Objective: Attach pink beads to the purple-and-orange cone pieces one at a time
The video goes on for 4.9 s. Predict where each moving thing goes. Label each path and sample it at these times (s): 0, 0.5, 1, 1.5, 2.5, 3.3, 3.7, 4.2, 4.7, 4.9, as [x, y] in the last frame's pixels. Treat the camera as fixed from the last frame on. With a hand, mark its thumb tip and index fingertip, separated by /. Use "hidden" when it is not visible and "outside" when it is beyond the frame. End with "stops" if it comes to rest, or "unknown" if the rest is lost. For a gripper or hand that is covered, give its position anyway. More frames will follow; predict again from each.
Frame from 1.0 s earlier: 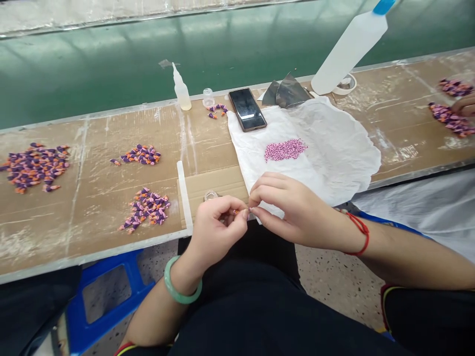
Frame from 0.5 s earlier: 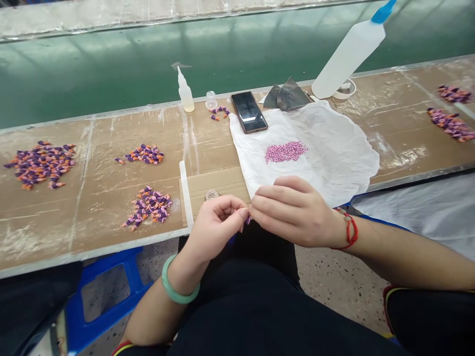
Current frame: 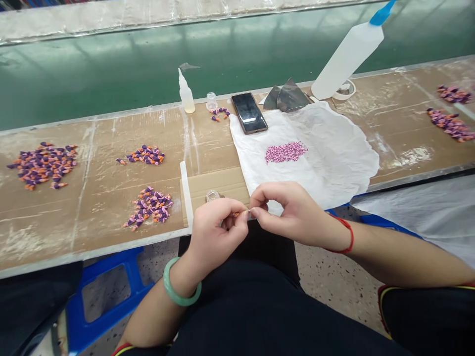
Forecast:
purple-and-orange cone piece: [231, 220] [216, 219] [206, 220] [193, 214] [205, 224] [202, 217] [205, 208] hidden hidden hidden
purple-and-orange cone piece: [121, 160] [121, 160] [121, 160] [121, 160] [121, 160] [121, 160] [121, 160] [121, 160] [114, 162] [129, 168]
tiny pink bead: hidden hidden hidden [207, 200] [211, 223] [206, 214] [209, 206] hidden hidden hidden
left hand: [242, 211]/[245, 223] [215, 216]/[216, 219] [208, 220]/[207, 223] [198, 216]/[196, 216] [208, 230]/[203, 227] [209, 223]/[202, 219] [200, 211]/[204, 210] [120, 172]/[124, 170] [117, 166]/[119, 163] [127, 168]/[131, 169]
right hand: [254, 211]/[258, 218] [242, 202]/[246, 206] [217, 195]/[224, 193] [212, 201]/[216, 202] [214, 225]/[219, 229] [220, 211]/[218, 218] [237, 186]/[235, 193] [248, 174]/[251, 183] [261, 171]/[262, 179] [267, 169]/[267, 176]

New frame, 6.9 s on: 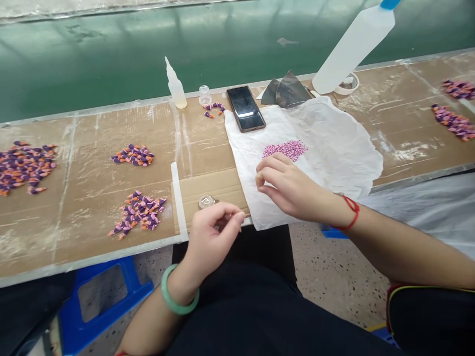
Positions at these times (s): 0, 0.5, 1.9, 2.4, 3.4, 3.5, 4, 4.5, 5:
purple-and-orange cone piece: hidden hidden hidden [194, 232] [174, 229] [176, 232] [187, 247] [188, 251] [192, 250]
tiny pink bead: hidden hidden hidden hidden [194, 219] [194, 224] [202, 236] [201, 241] [204, 241]
left hand: [241, 214]/[243, 226] [245, 215]/[248, 226] [236, 224]/[238, 239] [198, 226]/[200, 232] [184, 233]/[186, 225] [186, 237]/[186, 229] [196, 253]/[190, 244] [200, 252]/[193, 245] [202, 250]/[195, 245]
right hand: [261, 183]/[261, 192] [256, 208]/[254, 219] [248, 224]/[251, 234] [225, 206]/[231, 211] [196, 219]/[205, 221] [197, 227]/[205, 228] [207, 240]/[210, 245] [202, 248]/[208, 256] [205, 244]/[213, 254]

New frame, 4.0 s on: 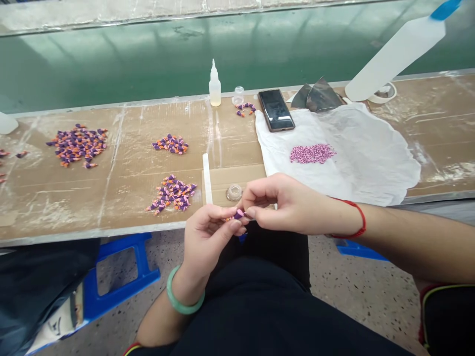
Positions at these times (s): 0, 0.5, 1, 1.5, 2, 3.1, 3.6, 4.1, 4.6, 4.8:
purple-and-orange cone piece: [237, 214] [240, 216] [242, 216] [244, 214] [166, 176] hidden hidden hidden hidden hidden
purple-and-orange cone piece: hidden hidden hidden hidden hidden [186, 163] [216, 189] [236, 214] [250, 218] [257, 221]
left hand: [243, 221]/[235, 215] [245, 222]/[239, 216] [246, 221]/[240, 216] [236, 216]/[246, 218] [164, 173]/[165, 174] [185, 163]/[185, 164] [216, 185]/[212, 191] [234, 209]/[234, 215] [272, 194]/[270, 205] [282, 193]/[280, 204]
right hand: [249, 215]/[250, 220] [247, 220]/[251, 227] [248, 218]/[254, 228] [273, 199]/[256, 202] [277, 174]/[270, 182] [312, 164]/[303, 170] [309, 163]/[304, 167] [294, 160]/[293, 166] [291, 176]/[293, 184] [287, 190]/[288, 200]

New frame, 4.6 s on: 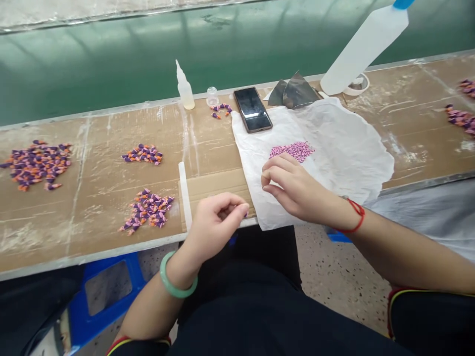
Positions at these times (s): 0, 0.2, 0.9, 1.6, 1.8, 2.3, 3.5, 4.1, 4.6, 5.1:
purple-and-orange cone piece: [225, 235] [232, 236] [254, 242] [249, 252] [247, 248] [244, 249] [197, 223] [190, 232] [195, 235] [196, 240]
tiny pink bead: hidden hidden hidden hidden hidden hidden hidden [200, 228] [201, 233] [202, 238]
left hand: [245, 206]/[245, 218] [254, 205]/[254, 215] [252, 236]/[250, 247] [258, 239]/[244, 252] [250, 240]/[243, 252] [241, 244]/[240, 260] [199, 225]/[197, 225] [187, 238]/[191, 237] [193, 242]/[193, 241] [195, 248]/[194, 244]
right hand: [265, 183]/[268, 191] [260, 201]/[261, 212] [258, 226]/[260, 240] [256, 244]/[253, 247] [255, 239]/[255, 249] [251, 239]/[258, 252] [214, 199]/[223, 204] [201, 236]/[207, 235] [207, 237]/[209, 243] [208, 239]/[212, 254]

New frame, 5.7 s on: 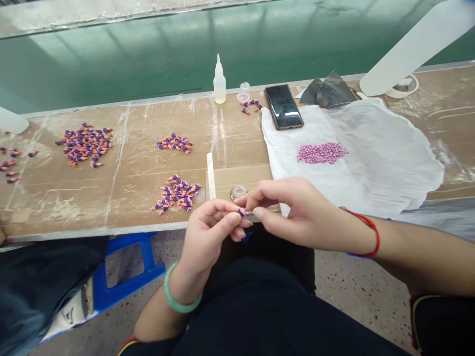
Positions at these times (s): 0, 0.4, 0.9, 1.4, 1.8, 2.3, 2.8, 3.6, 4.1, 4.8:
purple-and-orange cone piece: [242, 212] [186, 186] hidden hidden hidden hidden hidden hidden hidden hidden
purple-and-orange cone piece: hidden hidden hidden [173, 151] [202, 176] [228, 209] [248, 211] [285, 213] [269, 212] [235, 211]
left hand: [245, 213]/[239, 215] [188, 183]/[185, 188] [175, 151]/[178, 153] [177, 155]/[178, 156] [205, 175]/[200, 176] [227, 203]/[223, 211] [266, 207]/[271, 215] [289, 206]/[282, 214] [273, 208]/[265, 210] [240, 215]/[236, 213]
right hand: [258, 209]/[254, 219] [291, 176]/[288, 185] [303, 173]/[296, 180] [342, 154]/[331, 159] [310, 158]/[303, 163] [302, 156]/[301, 163] [300, 166]/[298, 173] [296, 201]/[301, 208] [285, 200]/[296, 209] [243, 189]/[252, 193]

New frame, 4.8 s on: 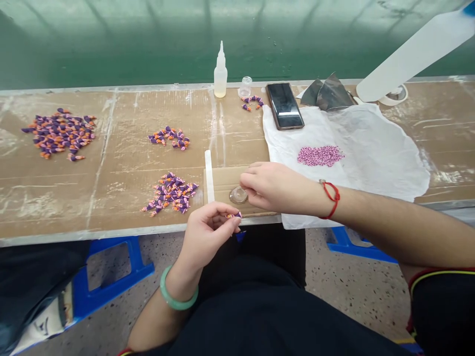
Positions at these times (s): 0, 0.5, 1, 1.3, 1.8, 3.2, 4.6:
purple-and-orange cone piece: [237, 215] [237, 210] [246, 216] [250, 218] [252, 222] hidden hidden
purple-and-orange cone piece: hidden hidden hidden hidden hidden [177, 142] [280, 223]
tiny pink bead: hidden [246, 198] [253, 214] [255, 217] [257, 220] hidden hidden
left hand: [243, 219]/[238, 218] [245, 215]/[236, 212] [254, 222]/[245, 216] [255, 226]/[249, 220] [257, 228]/[251, 221] [177, 142]/[177, 145] [282, 220]/[277, 228]
right hand: [244, 191]/[253, 196] [247, 198]/[257, 202] [254, 218]/[261, 224] [258, 219]/[264, 226] [262, 220]/[262, 232] [301, 172]/[294, 181] [305, 159]/[301, 166]

